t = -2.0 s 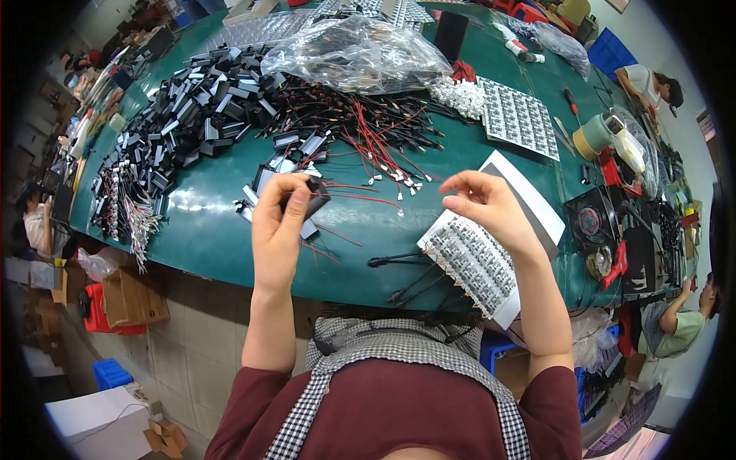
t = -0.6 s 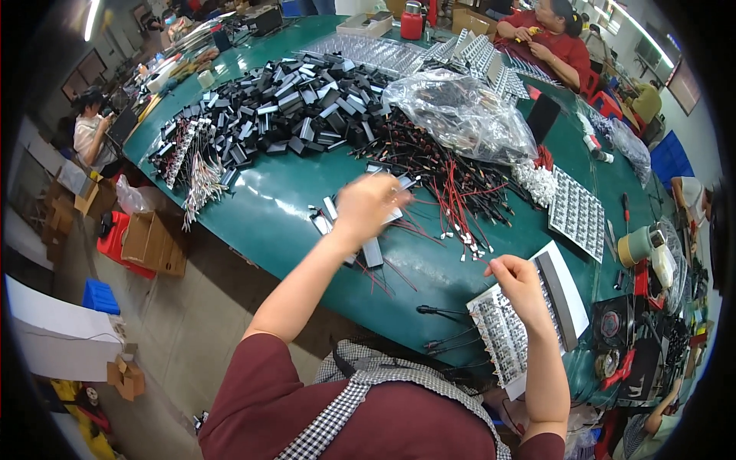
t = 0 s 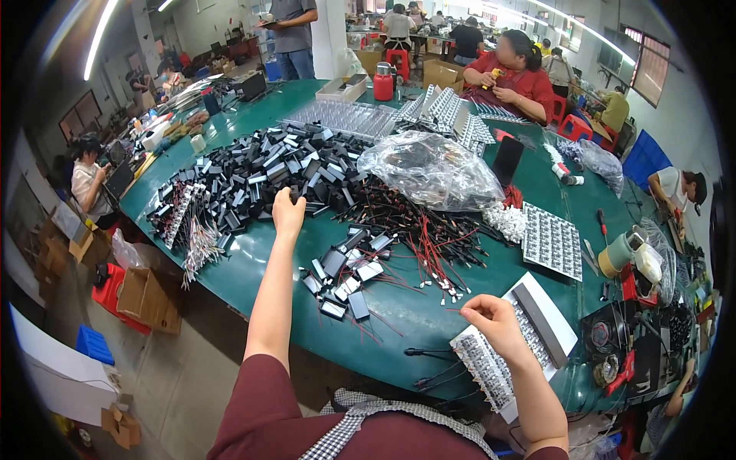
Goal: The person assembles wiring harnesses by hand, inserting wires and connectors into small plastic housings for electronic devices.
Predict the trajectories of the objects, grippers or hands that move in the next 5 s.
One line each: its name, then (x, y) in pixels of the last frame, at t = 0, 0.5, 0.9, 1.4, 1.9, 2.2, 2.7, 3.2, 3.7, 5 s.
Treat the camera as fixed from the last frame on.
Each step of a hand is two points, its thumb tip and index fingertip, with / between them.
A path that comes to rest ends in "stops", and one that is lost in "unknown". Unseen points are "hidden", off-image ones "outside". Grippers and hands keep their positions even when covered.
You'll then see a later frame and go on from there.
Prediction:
black plastic housing: (294, 197) (402, 308) (421, 336) (410, 340) (425, 335) (422, 337) (425, 335) (435, 342) (440, 336) hidden
red and black connector wire: (458, 309) (460, 319) (457, 332) (444, 337) (454, 333) (447, 344) (446, 342) (439, 344) (420, 324) hidden
left hand: (299, 194)/(293, 194) (411, 307)/(408, 307) (438, 346)/(440, 329) (430, 342)/(429, 338) (444, 351)/(439, 323) (441, 356)/(437, 325) (437, 350)/(442, 320) (445, 356)/(440, 336) (409, 311)/(406, 316) (299, 206)/(298, 206)
right hand: (463, 312)/(463, 314) (463, 322)/(463, 321) (458, 332)/(457, 330) (444, 341)/(445, 335) (458, 337)/(460, 331) (456, 346)/(458, 341) (456, 345)/(459, 340) (421, 373)/(446, 306) (436, 343)/(455, 333) (476, 257)/(474, 265)

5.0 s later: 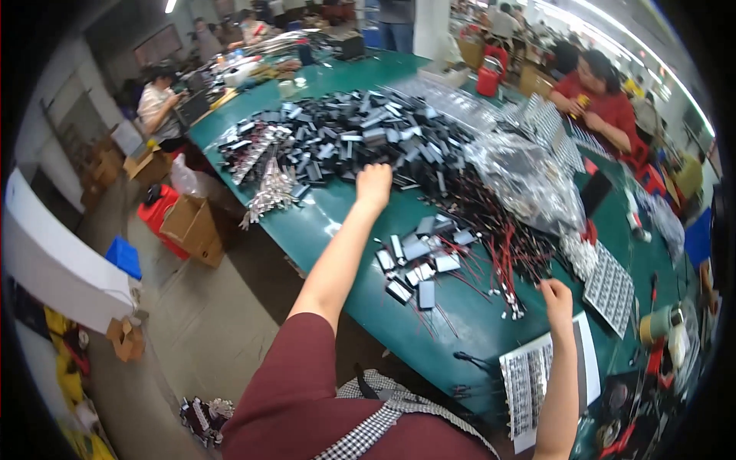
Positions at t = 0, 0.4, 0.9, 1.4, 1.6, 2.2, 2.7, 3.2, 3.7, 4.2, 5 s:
black plastic housing: (375, 164) (418, 206) (467, 314) (465, 317) (470, 320) (486, 341) (479, 343) (406, 226) hidden hidden hidden
red and black connector wire: hidden (536, 297) (514, 345) (506, 347) (508, 345) (488, 339) (467, 318) hidden hidden hidden hidden
black plastic housing: hidden hidden hidden hidden hidden hidden hidden hidden hidden (393, 150) (440, 257)
red and black connector wire: hidden hidden hidden hidden hidden hidden hidden hidden (511, 283) (527, 282) (517, 296)
left hand: (381, 176)/(381, 175) (425, 215)/(415, 202) (467, 325)/(463, 297) (463, 326)/(461, 299) (469, 334)/(469, 306) (489, 346)/(502, 335) (454, 300)/(459, 301) (431, 263)/(434, 260) (435, 239)/(450, 233) (398, 167)/(394, 150) (462, 272)/(466, 258)
right hand: (543, 280)/(538, 288) (541, 305)/(536, 304) (520, 353)/(520, 348) (513, 356)/(512, 351) (513, 352)/(514, 347) (482, 350)/(501, 327) (480, 351)/(487, 337) (510, 292)/(517, 280) (516, 286)/(519, 287) (533, 285)/(531, 285) (526, 297)/(522, 303)

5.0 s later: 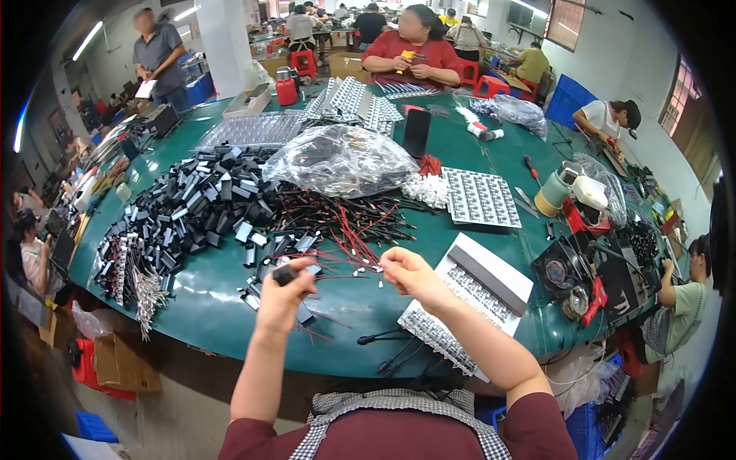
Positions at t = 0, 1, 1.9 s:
black plastic housing: (284, 275) (332, 301) (367, 299)
red and black connector wire: (371, 264) (369, 291) (390, 295)
left hand: (308, 276)/(308, 262) (360, 294)/(353, 273) (379, 314)/(374, 278)
right hand: (380, 260)/(381, 267) (374, 297)/(368, 303) (392, 299)/(389, 293)

